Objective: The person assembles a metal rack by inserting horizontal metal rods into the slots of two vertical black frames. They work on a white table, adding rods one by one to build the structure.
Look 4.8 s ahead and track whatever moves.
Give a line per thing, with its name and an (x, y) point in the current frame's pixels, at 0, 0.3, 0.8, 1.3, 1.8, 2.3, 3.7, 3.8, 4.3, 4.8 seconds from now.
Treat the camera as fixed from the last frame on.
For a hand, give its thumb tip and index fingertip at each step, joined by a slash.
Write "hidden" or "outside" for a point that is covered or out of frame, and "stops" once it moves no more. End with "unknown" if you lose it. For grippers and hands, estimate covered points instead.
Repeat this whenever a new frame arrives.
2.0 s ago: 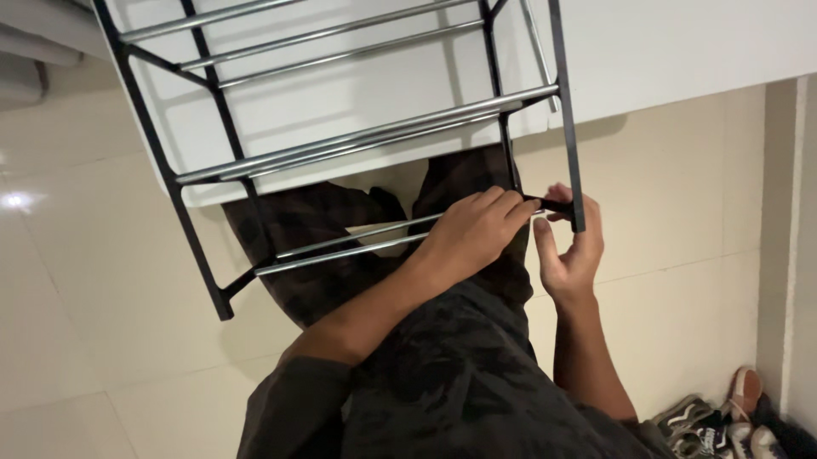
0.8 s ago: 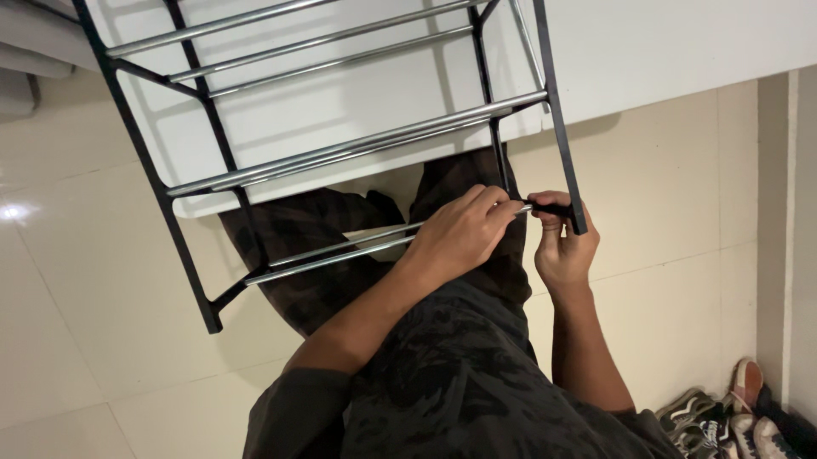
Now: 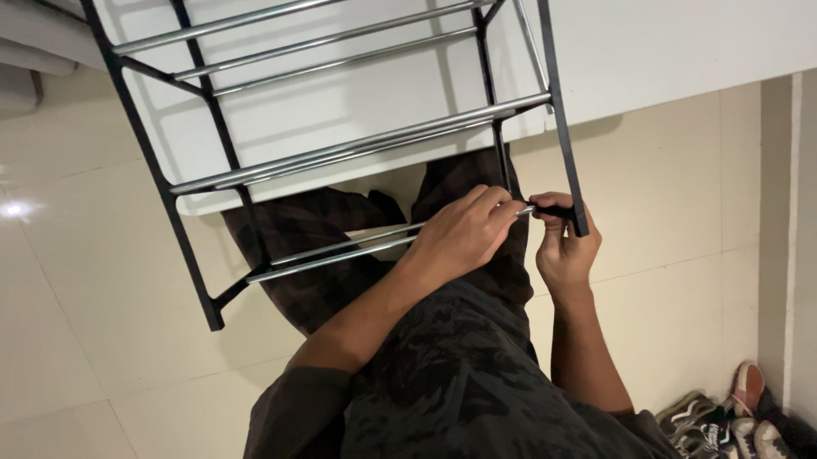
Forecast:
black metal shoe rack: (347, 115) (346, 115) (338, 116) (344, 97) (344, 97) (344, 97) (325, 93) stops
silver metal rod: (526, 28) (526, 28) (526, 28) (522, 10) outside (500, 109) (378, 256) (379, 255) (383, 256) (391, 242)
left hand: (511, 223)/(515, 206) (511, 223)/(517, 205) (504, 226)/(515, 208) (391, 281)/(395, 267) (240, 291)/(241, 281) (192, 281)/(185, 247) (192, 267)/(189, 241) (190, 266)/(189, 239) (194, 268)/(192, 239) (185, 266)/(189, 243)
right hand: (549, 204)/(542, 200) (546, 203)/(541, 199) (548, 219)/(541, 202) (555, 87)/(555, 69) (598, 93)/(600, 83) (656, 165)/(650, 157) (497, 242)/(486, 232) (498, 245)/(487, 236) (488, 250)/(482, 242) (492, 223)/(467, 219)

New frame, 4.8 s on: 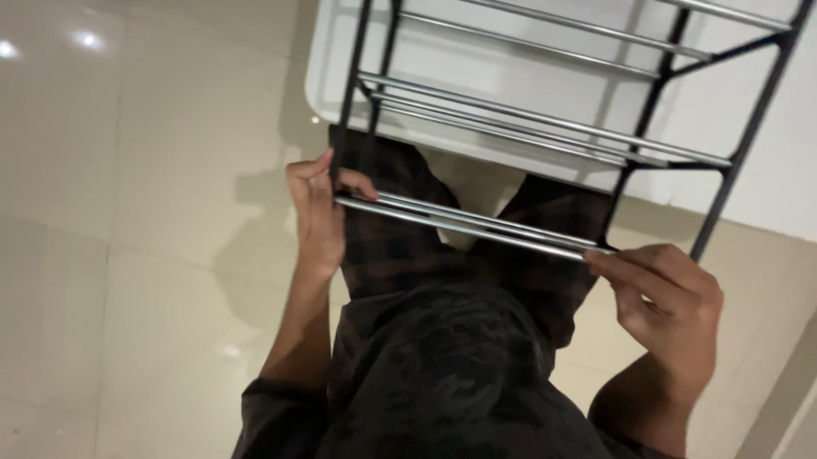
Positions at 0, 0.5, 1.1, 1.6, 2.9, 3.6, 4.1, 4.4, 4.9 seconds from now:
black metal shoe rack: (543, 83) (521, 91) (495, 98) (501, 99) (542, 69) (578, 25) outside (607, 14) (578, 54)
silver metal rod: (500, 238) (572, 251) (592, 264) (589, 266) (599, 254) stops
left hand: (320, 172)/(331, 153) (565, 277)/(594, 253) (625, 293)/(683, 276) (623, 291)/(672, 271) (358, 145)/(350, 107) (348, 155)/(351, 119) (361, 148)/(358, 118) (363, 139)/(360, 115) (369, 131)/(366, 112)
right hand: (612, 266)/(599, 252) (630, 278)/(696, 254) (671, 290)/(699, 270) (657, 296)/(693, 276) (711, 222)/(687, 204) (717, 250)/(715, 225) (707, 242)/(711, 218) (716, 241)/(719, 227) (671, 213)/(687, 197)

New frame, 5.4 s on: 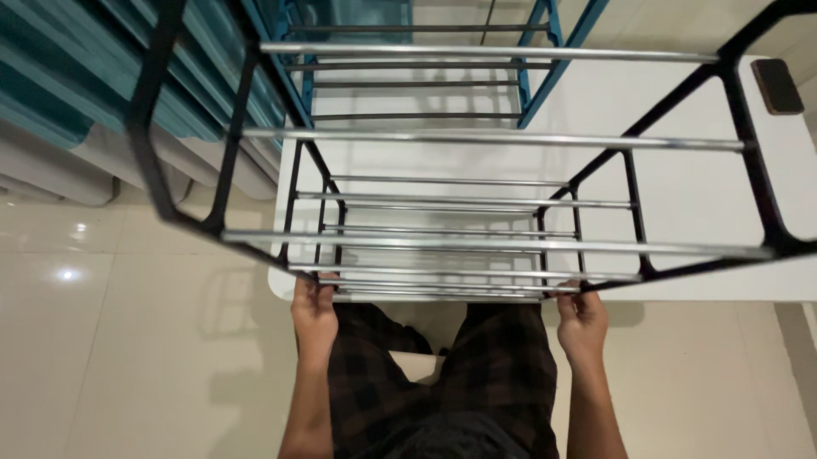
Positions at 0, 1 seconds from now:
black metal shoe rack: (453, 204) (433, 137)
left hand: (329, 285)/(327, 272) (318, 224)/(322, 221)
right hand: (563, 290)/(563, 286) (543, 223)/(542, 220)

